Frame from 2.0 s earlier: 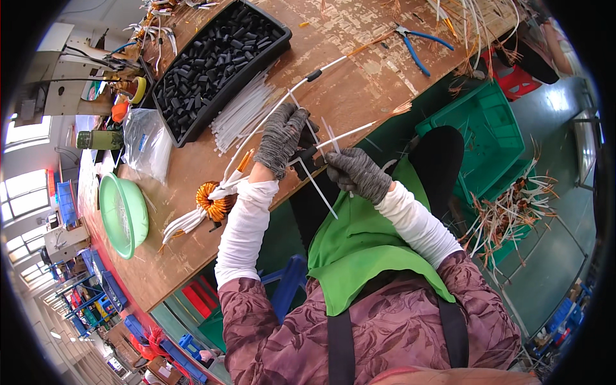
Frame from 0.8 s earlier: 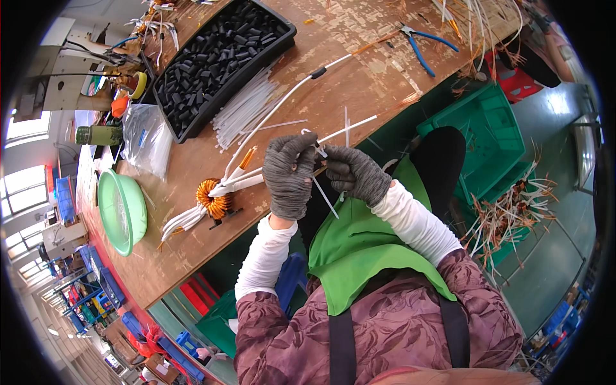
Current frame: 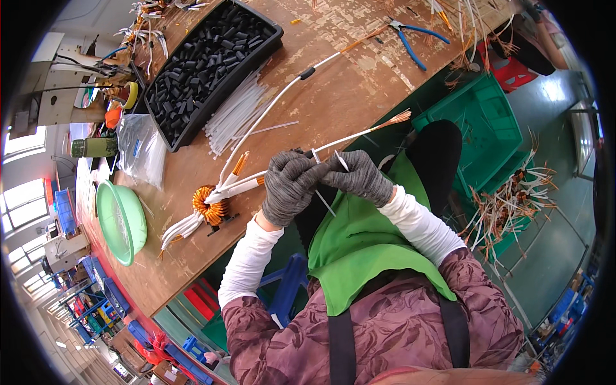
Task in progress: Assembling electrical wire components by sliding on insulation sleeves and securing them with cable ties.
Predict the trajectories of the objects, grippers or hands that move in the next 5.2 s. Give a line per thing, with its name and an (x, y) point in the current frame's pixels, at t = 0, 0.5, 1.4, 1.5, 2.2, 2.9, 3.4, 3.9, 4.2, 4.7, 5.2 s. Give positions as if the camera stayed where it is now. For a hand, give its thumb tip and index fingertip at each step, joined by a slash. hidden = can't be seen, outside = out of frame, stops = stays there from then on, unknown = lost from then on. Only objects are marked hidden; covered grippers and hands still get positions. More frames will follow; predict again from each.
copper toroidal coil with white-sleeved leads: (210, 204) (209, 205) hidden hidden (199, 200) (203, 200) (203, 200) (204, 201) (202, 201) (231, 188) (231, 188)
white cable tie: (317, 158) (330, 171) stops
white cable tie: (342, 162) (346, 124) (271, 60) (274, 60) (268, 85) (271, 76) (285, 93) (298, 108) (289, 95) stops
white cable tie: (342, 162) (342, 126) (318, 74) (307, 69) (295, 73) (295, 73) (299, 76) (332, 53) (308, 65) (273, 49) (286, 65)
left hand: (319, 179)/(328, 168) (316, 159)/(317, 142) (268, 60)/(269, 66) (274, 62)/(278, 71) (272, 93)/(279, 84) (276, 91)/(277, 81) (287, 105)/(295, 91) (286, 108)/(281, 92) (280, 107)/(276, 90) (280, 51)/(284, 54) (281, 51)/(286, 61)
right hand: (326, 179)/(325, 174) (349, 152)/(336, 163) (317, 86)/(313, 93) (308, 91)/(305, 98) (295, 98)/(295, 106) (297, 97)/(291, 107) (294, 104)/(294, 111) (325, 67)/(320, 77) (312, 85)/(309, 94) (321, 93)/(311, 96) (316, 86)/(313, 99)

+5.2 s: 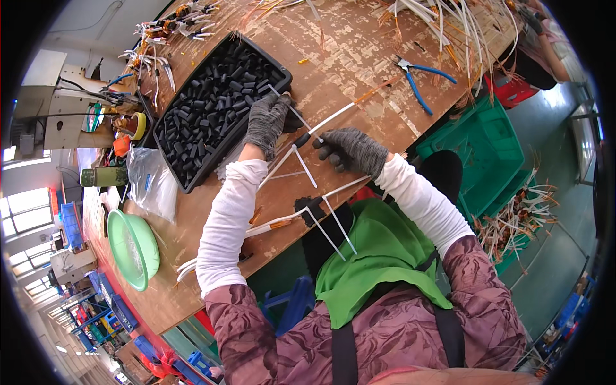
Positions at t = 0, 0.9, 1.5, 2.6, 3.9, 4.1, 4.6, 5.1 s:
copper toroidal coil with white-sleeved leads: (246, 233) (213, 240) (220, 242) (216, 247) (227, 250) stops
blue-handled cutting pliers: (419, 78) (419, 78) (419, 78) (419, 73) (429, 109) (373, 140) (365, 141) (362, 141)
white cable tie: (305, 167) (305, 167) (305, 167) (305, 167) (290, 149) (289, 145) (289, 145) (282, 139)
white cable tie: (296, 115) (313, 148) (314, 145) (334, 160) (306, 136) (309, 134) (307, 132) (299, 130)
left hand: (290, 96)/(295, 104) (308, 140)/(314, 130) (309, 141)/(309, 131) (277, 137)/(278, 115) (326, 147)/(334, 147) (327, 145)/(336, 145) (326, 144)/(336, 143) (321, 142)/(330, 145)
right hand: (326, 133)/(322, 145) (324, 143)/(316, 149) (327, 145)/(316, 151) (402, 96)/(405, 83) (441, 124)/(439, 93) (402, 144)/(384, 115) (393, 144)/(373, 117) (388, 142)/(374, 125)

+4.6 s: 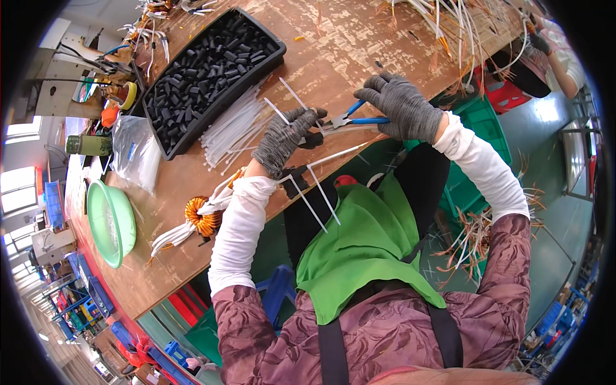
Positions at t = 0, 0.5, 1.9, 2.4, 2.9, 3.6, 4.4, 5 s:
blue-handled cutting pliers: (353, 116) (350, 116) (333, 151) (326, 157) (318, 166) (316, 170) (362, 70) (364, 71)
white cable tie: (308, 204) (308, 204) (299, 192) (284, 197) (287, 193) (287, 200) hidden hidden
white cable tie: (324, 195) (324, 195) (325, 195) (310, 204) (294, 193) (295, 200) hidden hidden
white cable tie: (277, 112) (271, 106) (300, 184) (293, 191) hidden hidden hidden hidden
white cable tie: (296, 97) (289, 97) (325, 219) (302, 185) (309, 192) (310, 199) hidden hidden
left hand: (315, 112)/(325, 114) (310, 112)/(318, 117) (322, 191)/(332, 197) (305, 194)/(318, 205) (311, 191)/(321, 201) (310, 199)/(324, 211) (137, 230)/(138, 228) (210, 206)/(191, 188)
right hand: (382, 120)/(363, 93) (377, 118)/(364, 100) (355, 147)/(338, 130) (344, 151)/(324, 132) (338, 158)/(321, 139) (339, 157)/(320, 147) (377, 75)/(373, 50) (251, 175)/(237, 158)

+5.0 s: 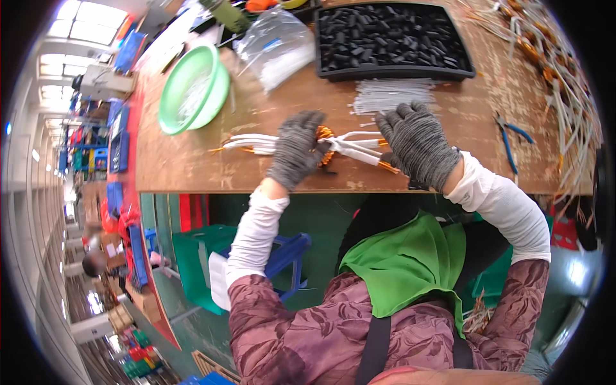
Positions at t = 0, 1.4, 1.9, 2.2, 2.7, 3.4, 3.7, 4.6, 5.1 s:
copper toroidal coil with white-sleeved leads: (321, 146) (298, 227) (94, 201) (329, 138) (395, 142) (403, 132) (407, 134) (397, 132) (390, 134)
left hand: (325, 143)/(320, 115) (299, 217)/(319, 192) (72, 173)/(98, 145) (329, 127)/(329, 107) (392, 138)/(391, 114) (451, 157)/(451, 155) (450, 164)/(450, 159) (446, 156)/(443, 157) (448, 162)/(446, 163)
right hand: (393, 146)/(392, 124) (393, 272)/(381, 251) (378, 149)/(384, 136) (403, 138)/(407, 128) (474, 202)/(467, 191) (483, 197)/(484, 188) (459, 163)/(466, 155) (490, 165)/(497, 160) (509, 180)/(519, 182)

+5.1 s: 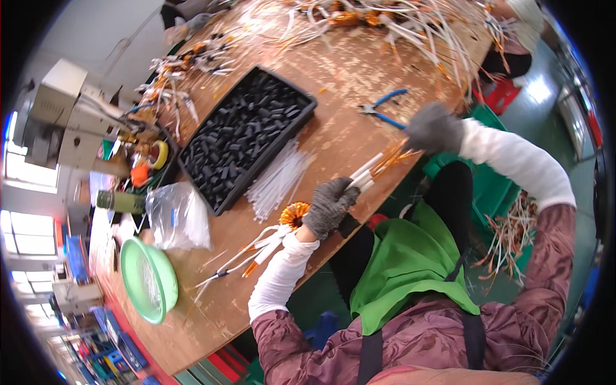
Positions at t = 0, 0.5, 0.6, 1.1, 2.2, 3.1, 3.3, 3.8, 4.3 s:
copper toroidal coil with white-sleeved leads: (295, 217) (301, 217) (307, 213) (303, 217) (304, 228) (303, 226) (297, 221) (289, 217) (290, 216)
black insulation sleeve: hidden hidden hidden hidden hidden (279, 71) (331, 70) (414, 127) (406, 131)
left hand: (356, 189)/(356, 189) (352, 196)/(351, 190) (363, 194)/(363, 188) (367, 191)/(364, 182) (369, 201)/(367, 194) (368, 201)/(365, 191) (361, 198)/(359, 189) (348, 190)/(348, 189) (349, 190)/(347, 188)
right hand: (414, 145)/(424, 135) (354, 224)/(334, 212) (361, 183)/(343, 173) (301, 164)/(287, 162) (294, 103)/(277, 104) (277, 61)/(283, 71) (328, 60)/(336, 74) (423, 117)/(416, 127) (411, 117)/(407, 133)

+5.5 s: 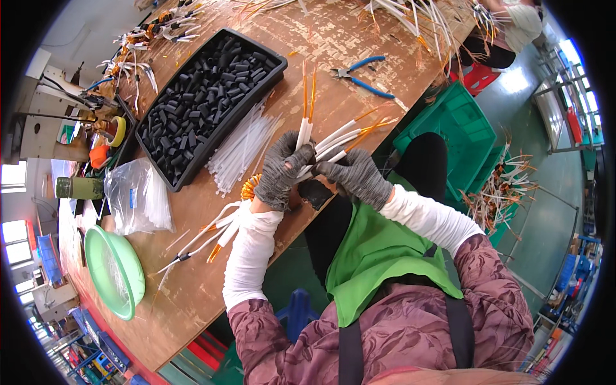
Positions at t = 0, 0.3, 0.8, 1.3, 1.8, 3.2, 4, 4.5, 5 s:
black insulation sleeve: hidden hidden (348, 25) (343, 17) (339, 85) (305, 163) hidden hidden hidden
black insulation sleeve: hidden hidden hidden hidden hidden hidden (320, 49) (311, 58) (308, 112)
left hand: (312, 147)/(313, 145) (312, 143)/(314, 144) (307, 144)/(314, 144) (310, 143)/(317, 142) (309, 143)/(317, 143) (295, 136)/(304, 136) (310, 141)/(315, 134) stops
right hand: (322, 166)/(322, 170) (315, 175)/(318, 188) (362, 14)/(346, 25) (358, 7)/(343, 20) (363, 9)/(346, 23) (323, 142)/(326, 143) (317, 30)/(324, 56) (303, 45)/(318, 64) (314, 84)/(304, 80)

